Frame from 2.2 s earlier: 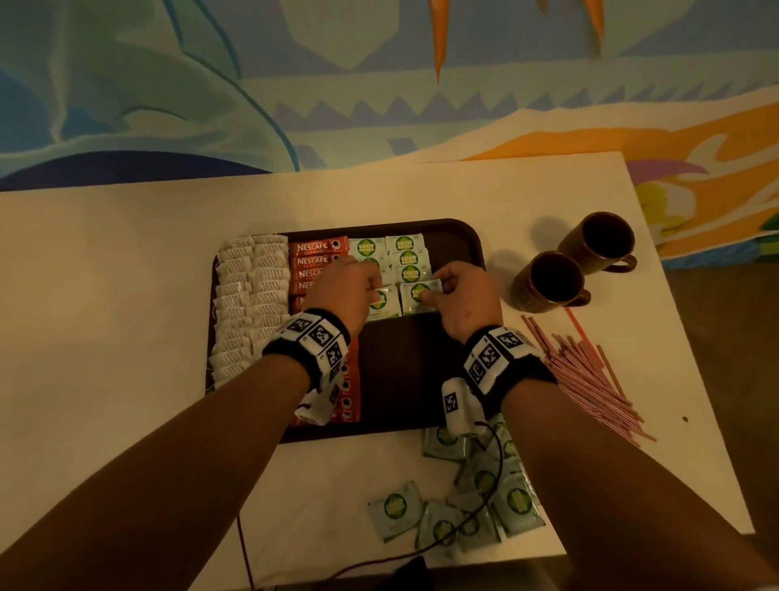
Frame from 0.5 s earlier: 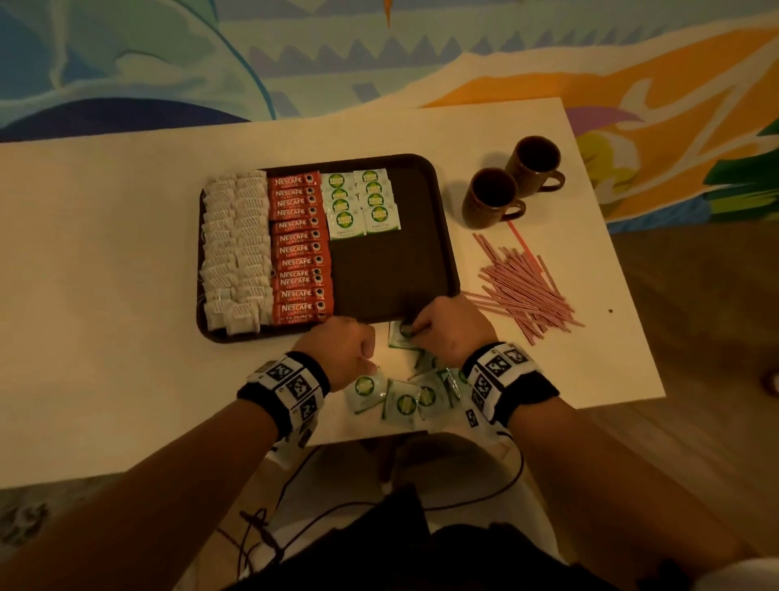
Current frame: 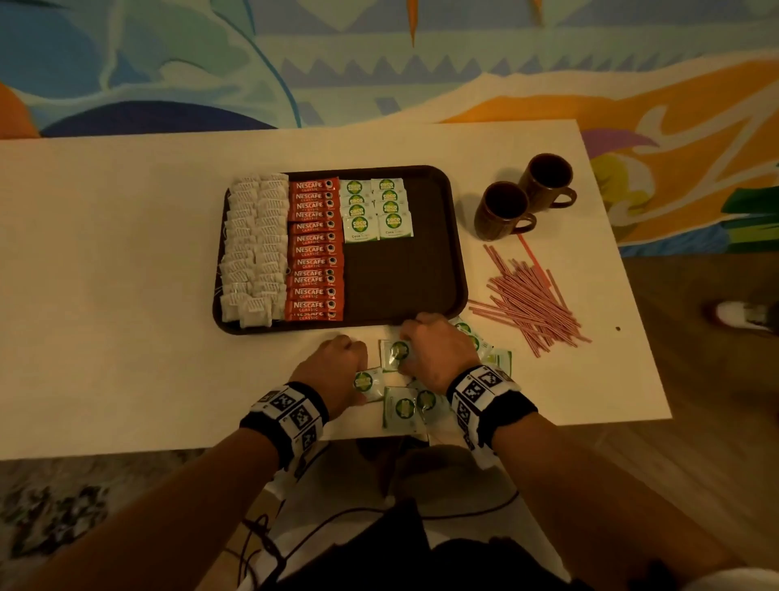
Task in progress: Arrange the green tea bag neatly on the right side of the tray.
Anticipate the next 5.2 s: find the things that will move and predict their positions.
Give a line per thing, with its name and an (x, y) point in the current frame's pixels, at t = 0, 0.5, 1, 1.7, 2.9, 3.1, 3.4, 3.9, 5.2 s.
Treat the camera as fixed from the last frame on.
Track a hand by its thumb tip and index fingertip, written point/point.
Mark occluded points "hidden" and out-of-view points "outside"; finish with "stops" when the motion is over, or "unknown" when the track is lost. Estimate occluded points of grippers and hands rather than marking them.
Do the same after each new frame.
green tea bag: (366, 384) (354, 290) (364, 245) stops
green tea bag: (396, 353) (399, 283) (403, 242) (396, 241) stops
green tea bag: hidden hidden hidden hidden hidden hidden hidden (421, 314) (368, 259)
green tea bag: hidden hidden hidden hidden hidden hidden hidden (442, 326) (402, 255)
left hand: (366, 399)/(364, 369) (352, 288)/(352, 279) (359, 239)/(359, 230) (359, 235)/(357, 225) (440, 411)/(435, 378) (459, 401)/(457, 358) (464, 397)/(464, 366) (429, 322)/(419, 304) (364, 256)/(355, 244)
right hand: (401, 362)/(403, 338) (401, 277)/(397, 269) (404, 236)/(416, 218) (398, 234)/(415, 214) (460, 410)/(470, 368) (460, 410)/(483, 367) (464, 407)/(486, 390) (445, 339)/(458, 331) (409, 242)/(417, 233)

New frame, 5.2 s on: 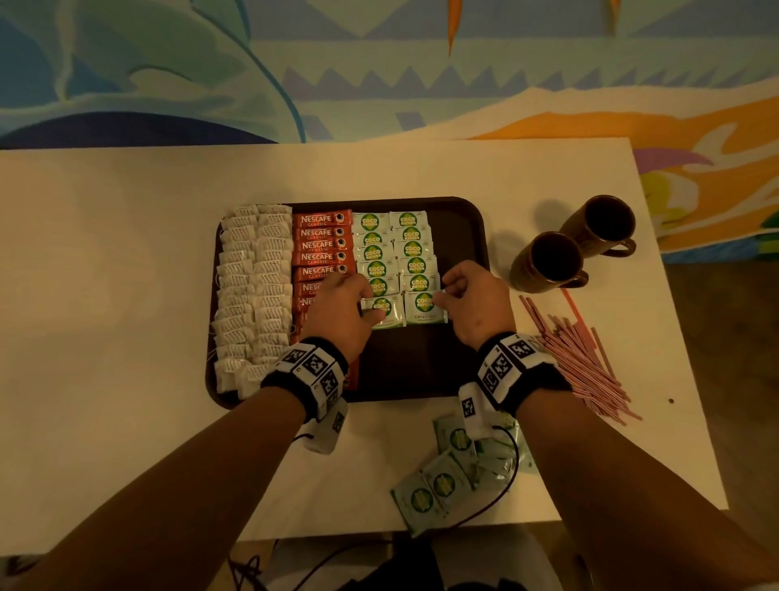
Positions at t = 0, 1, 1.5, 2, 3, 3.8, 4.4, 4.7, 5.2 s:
green tea bag: hidden hidden hidden (454, 453) (384, 336) (375, 328) (378, 331) (382, 329) (387, 330)
green tea bag: hidden hidden hidden (474, 436) (435, 327) (428, 328) stops
left hand: (382, 313)/(371, 297) (414, 359)/(402, 344) (463, 501)/(441, 439) (459, 463)/(451, 427) (381, 334)/(373, 321) (371, 331)/(388, 302) (375, 333)/(380, 315) (381, 335)/(383, 314) (387, 338)/(382, 314)
right hand: (434, 294)/(443, 283) (450, 366)/(456, 357) (470, 447)/(467, 414) (469, 443)/(472, 422) (435, 327)/(449, 302) (429, 330)/(448, 298) (427, 330)/(446, 298) (424, 327)/(444, 296) (423, 325)/(442, 298)

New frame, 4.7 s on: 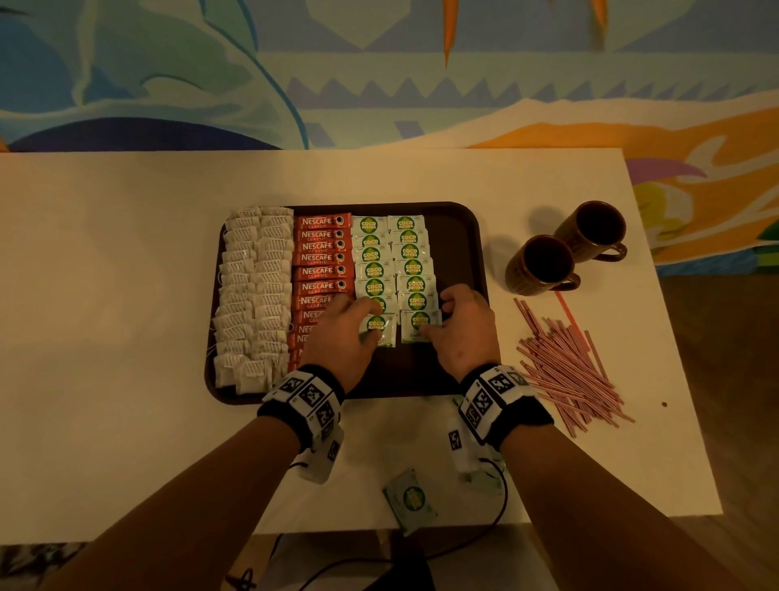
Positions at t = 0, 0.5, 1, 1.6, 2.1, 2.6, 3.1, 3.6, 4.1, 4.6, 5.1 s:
green tea bag: (411, 500) (411, 500) (411, 500) (411, 500) (411, 500) (411, 500) (412, 479) (383, 384) (382, 350) stops
green tea bag: hidden hidden hidden hidden hidden (494, 417) (491, 415) (458, 373) (423, 345) stops
left hand: (377, 333)/(379, 313) (384, 336)/(379, 313) (377, 333)/(371, 313) (380, 334)/(375, 311) (394, 341)/(392, 327) (438, 477)/(436, 449) (419, 504)/(424, 480) (380, 387)/(380, 375) (380, 347)/(380, 340) (381, 343)/(379, 334) (379, 338)/(379, 327)
right hand: (420, 327)/(440, 297) (419, 325)/(438, 299) (420, 329)/(437, 301) (417, 325)/(435, 298) (446, 340)/(457, 320) (498, 430)/(514, 408) (493, 436)/(511, 413) (465, 377)/(474, 371) (426, 343)/(438, 330) (423, 344)/(441, 322) (448, 331)/(463, 318)

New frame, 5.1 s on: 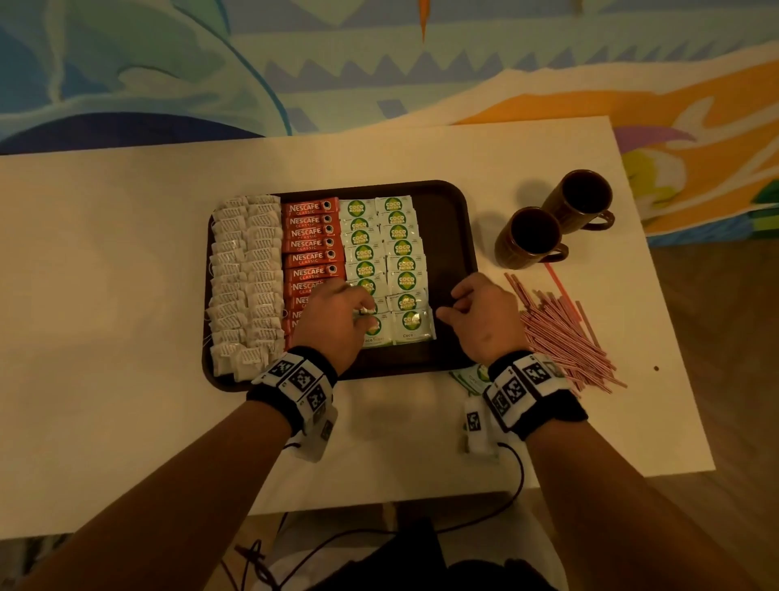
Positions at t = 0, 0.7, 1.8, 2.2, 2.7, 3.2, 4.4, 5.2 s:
green tea bag: hidden (491, 376) (393, 353) (373, 346) stops
green tea bag: hidden (520, 406) (505, 395) (487, 343) (415, 343) stops
green tea bag: hidden hidden (473, 378) (473, 378) hidden hidden (482, 390) (370, 323)
green tea bag: hidden hidden hidden (508, 423) hidden hidden (510, 425) (446, 334)
left hand: (371, 319)/(371, 308) (485, 393)/(498, 361) (391, 353)/(384, 345) (372, 345)/(367, 337) (374, 337)/(373, 331) (377, 341)/(375, 331) (470, 395)/(493, 370) (367, 318)/(370, 306)
right hand: (438, 308)/(453, 294) (508, 420)/(523, 397) (504, 402)/(513, 407) (491, 344)/(493, 332) (414, 342)/(415, 327) (415, 342)/(432, 315) (505, 433)/(517, 396) (449, 329)/(449, 319)

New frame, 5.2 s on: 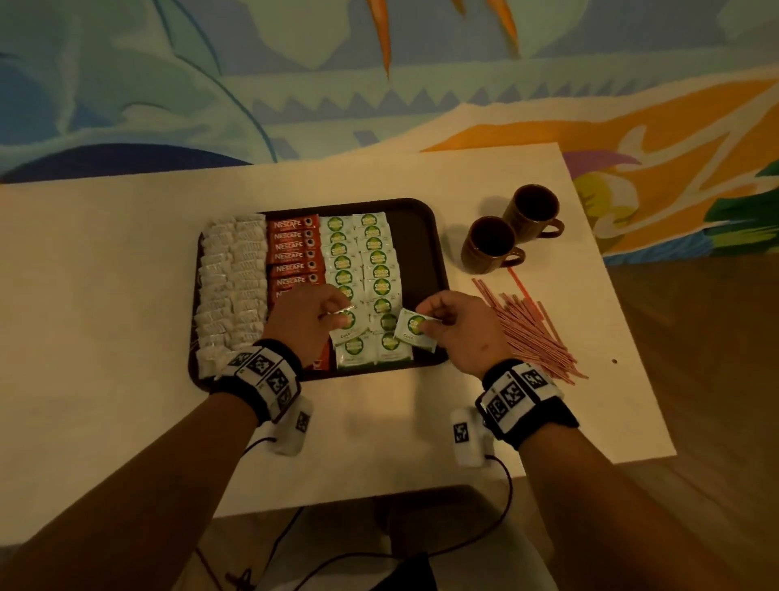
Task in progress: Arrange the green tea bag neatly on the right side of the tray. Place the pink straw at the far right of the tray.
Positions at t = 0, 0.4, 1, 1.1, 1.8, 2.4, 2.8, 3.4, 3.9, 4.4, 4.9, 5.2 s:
green tea bag: (348, 323) (341, 311) (345, 304) stops
green tea bag: (416, 329) (391, 304) (381, 300) stops
green tea bag: hidden (479, 436) (479, 436) (479, 436) (479, 436) (477, 424) (418, 359) (325, 330) (349, 329) stops
green tea bag: hidden hidden hidden hidden (511, 410) (509, 406) (478, 360) (404, 327) (393, 324) stops
left hand: (345, 318)/(348, 308) (337, 302)/(345, 294) (343, 296)/(347, 287) (344, 296)/(346, 286) (460, 381)/(462, 369) (483, 440)/(479, 402) (426, 365)/(430, 351) (332, 330)/(328, 314) (354, 324)/(348, 314) (359, 327)/(345, 313) (354, 308)/(346, 307) (366, 302)/(365, 302)
right hand: (420, 327)/(420, 317) (399, 296)/(392, 292) (388, 290)/(387, 281) (387, 287)/(391, 277) (509, 378)/(513, 373) (503, 412)/(522, 402) (473, 376)/(487, 376) (409, 324)/(408, 313) (397, 315)/(399, 307) (395, 315)/(411, 302) (438, 309)/(449, 296) (504, 348)/(553, 314)

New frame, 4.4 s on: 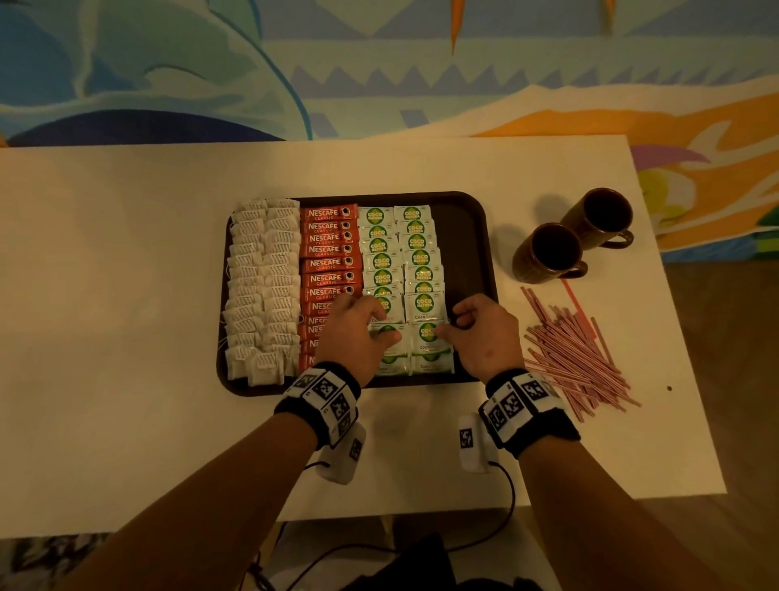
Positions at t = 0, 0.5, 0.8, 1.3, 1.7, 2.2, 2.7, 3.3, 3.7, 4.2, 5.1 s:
bunch of pink straws: (575, 353) (575, 353) (576, 349) (573, 352) (577, 349) (618, 272) (452, 278) (419, 266) (413, 247) (462, 227) (453, 226)
left hand: (399, 336)/(384, 319) (396, 317)/(388, 315) (412, 313)/(412, 314) (442, 339)/(447, 338) (475, 361)/(480, 361) (487, 313)/(518, 362) (358, 271)/(452, 277) (342, 247)/(421, 256) (348, 237)/(424, 262) (340, 279)/(348, 281) (360, 284)/(366, 283)
right hand: (437, 324)/(454, 310) (486, 322)/(498, 308) (554, 369)/(609, 334) (569, 363)/(586, 350) (582, 378)/(592, 360) (575, 291)/(553, 276) (419, 306)/(411, 281) (389, 270)/(383, 262) (395, 262)/(384, 264) (456, 253)/(466, 252) (457, 254)/(472, 261)

